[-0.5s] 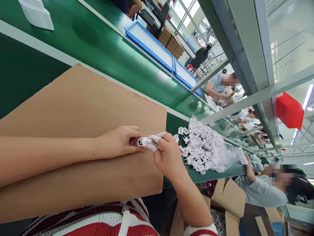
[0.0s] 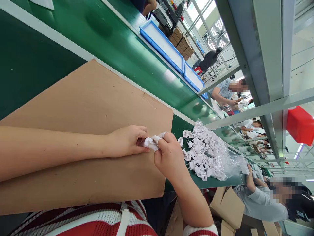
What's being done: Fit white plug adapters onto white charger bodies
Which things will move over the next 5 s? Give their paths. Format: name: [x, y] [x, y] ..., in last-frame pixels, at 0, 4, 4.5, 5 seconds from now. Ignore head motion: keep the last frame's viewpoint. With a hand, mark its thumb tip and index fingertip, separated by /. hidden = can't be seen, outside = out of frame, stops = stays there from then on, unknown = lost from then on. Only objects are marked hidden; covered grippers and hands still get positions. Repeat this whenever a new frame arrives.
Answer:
clear plastic bag of plugs: [222, 156] [221, 158] [221, 152] [227, 161]
right hand: [159, 147]/[152, 149] [212, 135]/[214, 136] [227, 138]/[226, 141] [206, 140]/[202, 134]

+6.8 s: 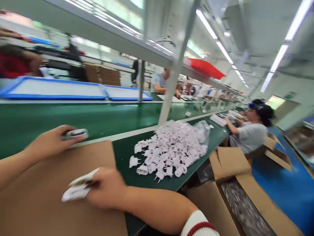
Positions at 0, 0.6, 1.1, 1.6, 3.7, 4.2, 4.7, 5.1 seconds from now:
white charger body: [77, 134] [27, 205] outside outside hidden hidden hidden outside
white plug adapter: [69, 195] [66, 179] [23, 207] [33, 204] hidden hidden hidden outside
white plug adapter: hidden hidden hidden hidden hidden hidden [89, 162] [74, 181]
left hand: [93, 132]/[84, 133] [78, 192]/[84, 184] [76, 194]/[79, 195] [74, 194]/[74, 199] unknown
right hand: [65, 200]/[62, 197] [78, 174]/[84, 168] [74, 186]/[59, 190] [88, 184]/[75, 186] unknown

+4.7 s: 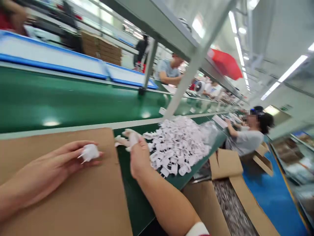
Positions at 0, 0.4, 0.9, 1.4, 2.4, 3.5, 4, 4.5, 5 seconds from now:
white plug adapter: [90, 153] [90, 170] [92, 173] [90, 157] [98, 170] [104, 156] [98, 174] stops
white charger body: [162, 111] [162, 111] [162, 111] [162, 111] [162, 111] [92, 176] [92, 180] [89, 181] [92, 179]
left hand: [88, 153]/[92, 151] [92, 155]/[105, 158] [102, 171]/[111, 171] [64, 143]/[96, 144] [103, 125]/[99, 120] [93, 190]/[93, 172] [88, 190]/[88, 187] [89, 187]/[90, 185] [82, 190]/[88, 174]
right hand: [124, 133]/[122, 135] [129, 133]/[111, 140] [128, 138]/[102, 135] [71, 176]/[93, 149] [84, 185]/[77, 166] [83, 164]/[93, 158] [98, 180]/[78, 183] [101, 180]/[88, 176] [103, 181]/[101, 185]

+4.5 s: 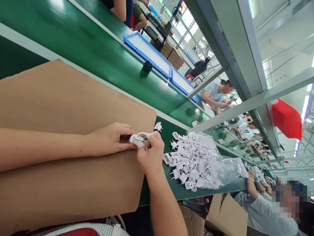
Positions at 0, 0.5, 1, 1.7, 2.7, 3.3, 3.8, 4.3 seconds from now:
white plug adapter: [136, 139] [136, 138] [137, 120] [129, 74] [98, 51] stops
white charger body: [133, 140] [134, 140] [137, 125] [129, 78] [98, 60] stops
white plug adapter: [158, 127] [158, 127] [158, 124] [140, 133] [155, 129] [136, 131] stops
white charger body: [195, 124] [195, 124] [195, 124] [195, 124] [165, 114] [133, 131] [130, 130] [129, 130]
left hand: [139, 144]/[135, 143] [133, 143]/[137, 135] [140, 130]/[137, 125] [146, 81]/[131, 57] [155, 114]/[157, 107] [140, 137]/[138, 134] [141, 137]/[137, 136] [139, 137]/[136, 135]
right hand: [142, 145]/[138, 137] [142, 146]/[142, 147] [150, 130]/[155, 120] [140, 136]/[141, 137] [158, 125]/[156, 125] [144, 136]/[138, 127] [144, 134]/[137, 126] [145, 136]/[135, 127]

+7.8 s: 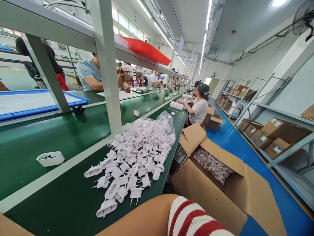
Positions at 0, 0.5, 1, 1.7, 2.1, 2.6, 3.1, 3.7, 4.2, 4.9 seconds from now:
white charger body: [51, 159] [51, 159] [51, 159] outside hidden hidden hidden hidden hidden hidden

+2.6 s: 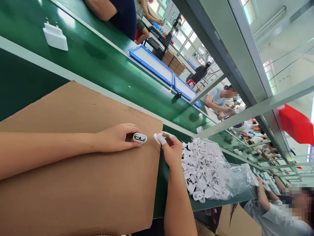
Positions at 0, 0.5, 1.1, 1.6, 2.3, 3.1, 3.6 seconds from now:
white charger body: [140, 138] [133, 138] [137, 140] [140, 141] [139, 91] [116, 80] [116, 80]
white plug adapter: [158, 138] [137, 137] [141, 138] [143, 139] [139, 85] [116, 73] [116, 73]
white charger body: [200, 130] [200, 130] [200, 130] [200, 130] [200, 130] [175, 117] [143, 145]
white plug adapter: hidden hidden hidden hidden [171, 141] [176, 137] [149, 142]
left hand: [142, 145]/[140, 141] [143, 145]/[138, 143] [144, 145]/[135, 144] [144, 145]/[143, 138] [144, 94]/[134, 78] [173, 121]/[170, 119] [144, 150]/[142, 147]
right hand: [155, 137]/[156, 135] [148, 140]/[140, 134] [148, 143]/[140, 139] [151, 142]/[148, 133] [172, 139]/[172, 134] [177, 134]/[176, 134] [155, 146]/[150, 140]

